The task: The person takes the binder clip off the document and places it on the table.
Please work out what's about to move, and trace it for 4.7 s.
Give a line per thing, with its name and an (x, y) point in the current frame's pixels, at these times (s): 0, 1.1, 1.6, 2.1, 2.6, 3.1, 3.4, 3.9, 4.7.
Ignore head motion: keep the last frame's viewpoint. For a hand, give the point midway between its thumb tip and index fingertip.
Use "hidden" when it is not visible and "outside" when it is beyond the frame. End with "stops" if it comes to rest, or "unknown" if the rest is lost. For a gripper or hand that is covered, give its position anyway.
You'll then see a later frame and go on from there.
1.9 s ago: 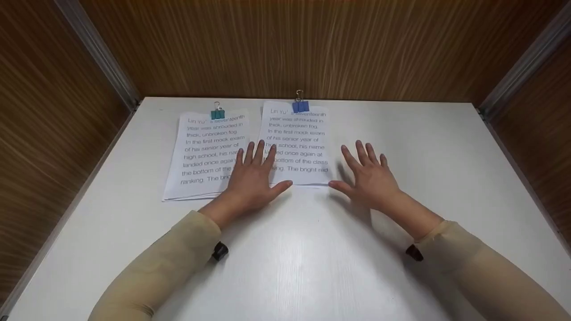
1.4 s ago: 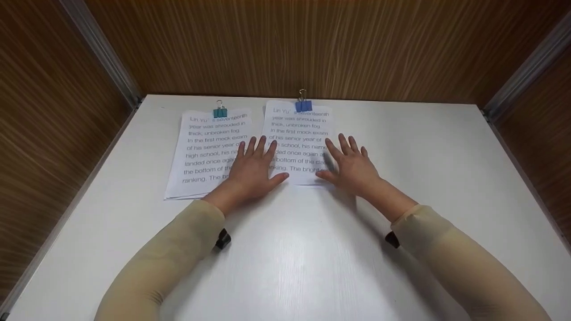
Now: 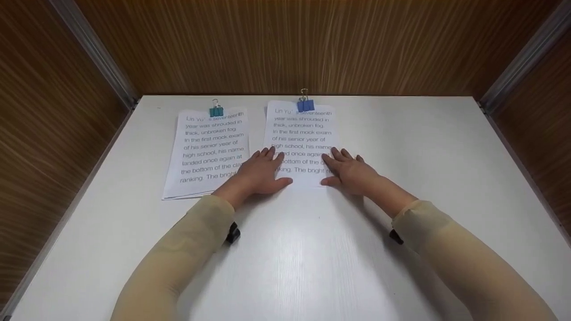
printed paper stack: (302, 143) (312, 160) (318, 169) (321, 176) (322, 184) (324, 191) stops
blue binder clip: (305, 105) (315, 117) (320, 124) (323, 130) (324, 136) (325, 141) stops
left hand: (292, 164) (304, 181) (310, 192) (314, 202) (315, 211) (317, 219) (317, 223) (316, 217) (302, 140)
right hand: (328, 166) (341, 184) (349, 196) (354, 206) (356, 215) (357, 222) stops

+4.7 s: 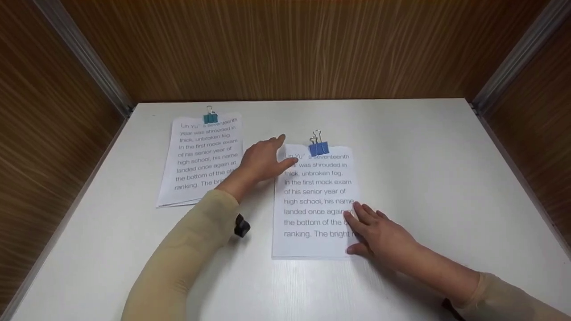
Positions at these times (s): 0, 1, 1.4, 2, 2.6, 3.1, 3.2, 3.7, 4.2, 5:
blue binder clip: (319, 148) (319, 148) (319, 148) (319, 148) (319, 148) (319, 147) (320, 148) (319, 147) (321, 142) (320, 135)

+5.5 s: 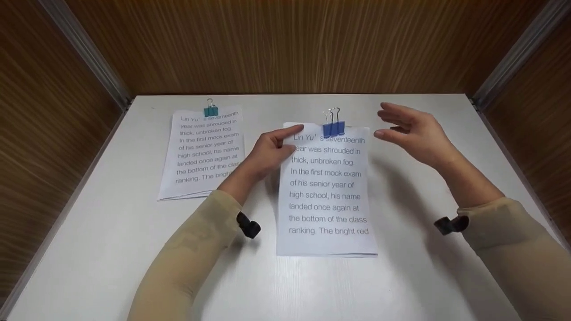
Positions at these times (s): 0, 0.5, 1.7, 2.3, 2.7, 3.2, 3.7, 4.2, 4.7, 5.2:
printed paper stack: (327, 187) (329, 192) (334, 196) (334, 193) (327, 190) stops
blue binder clip: (334, 128) (340, 131) (348, 133) (353, 116) (373, 108) (401, 125) (411, 138) (409, 147) (410, 156) (409, 155)
right hand: (381, 118) (361, 103) (348, 114) (359, 95) (382, 89) (409, 105) (418, 117) (416, 127) (417, 137) (417, 137)

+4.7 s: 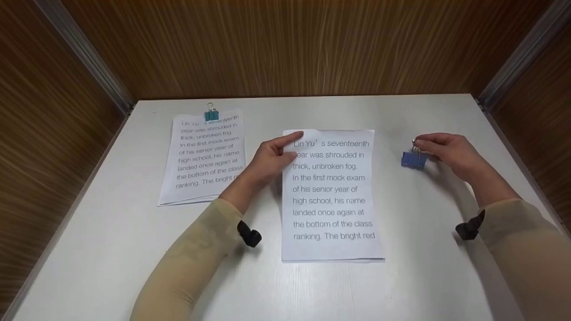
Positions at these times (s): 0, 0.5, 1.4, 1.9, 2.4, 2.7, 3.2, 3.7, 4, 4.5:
printed paper stack: (330, 193) (331, 194) (330, 196) (327, 197) (326, 197) (326, 197) (326, 197) (328, 191) (334, 181) (340, 167)
left hand: (306, 142) (306, 142) (305, 146) (304, 146) (304, 163) (309, 204) (304, 219) (308, 212) (315, 201) (323, 186)
right hand: (420, 139) (421, 139) (429, 127) (400, 139) (373, 173) (358, 208) (357, 228) (359, 221) (364, 210) (366, 195)

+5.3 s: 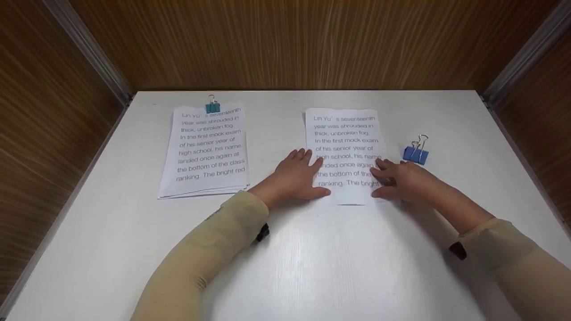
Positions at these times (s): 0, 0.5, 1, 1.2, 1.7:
right hand: (376, 180) (378, 175) (378, 175) (378, 175) (379, 166)

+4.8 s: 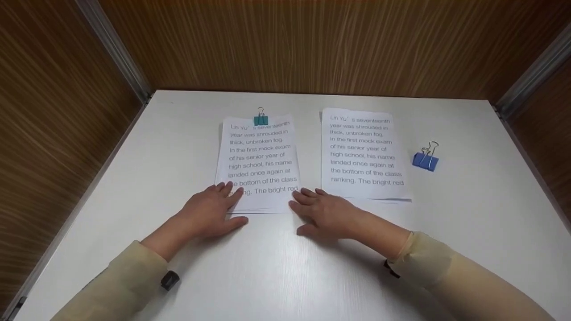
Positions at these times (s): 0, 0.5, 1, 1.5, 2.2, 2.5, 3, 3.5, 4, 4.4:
printed paper stack with teal clip: (258, 164) (270, 170) (273, 173) (272, 173) (271, 174) (272, 173) (273, 172) (274, 168) stops
left hand: (249, 203) (259, 210) (263, 210) (261, 151) (254, 129) (257, 131) (261, 128) (259, 123) (258, 116) (262, 117)
right hand: (299, 215) (311, 226) unknown

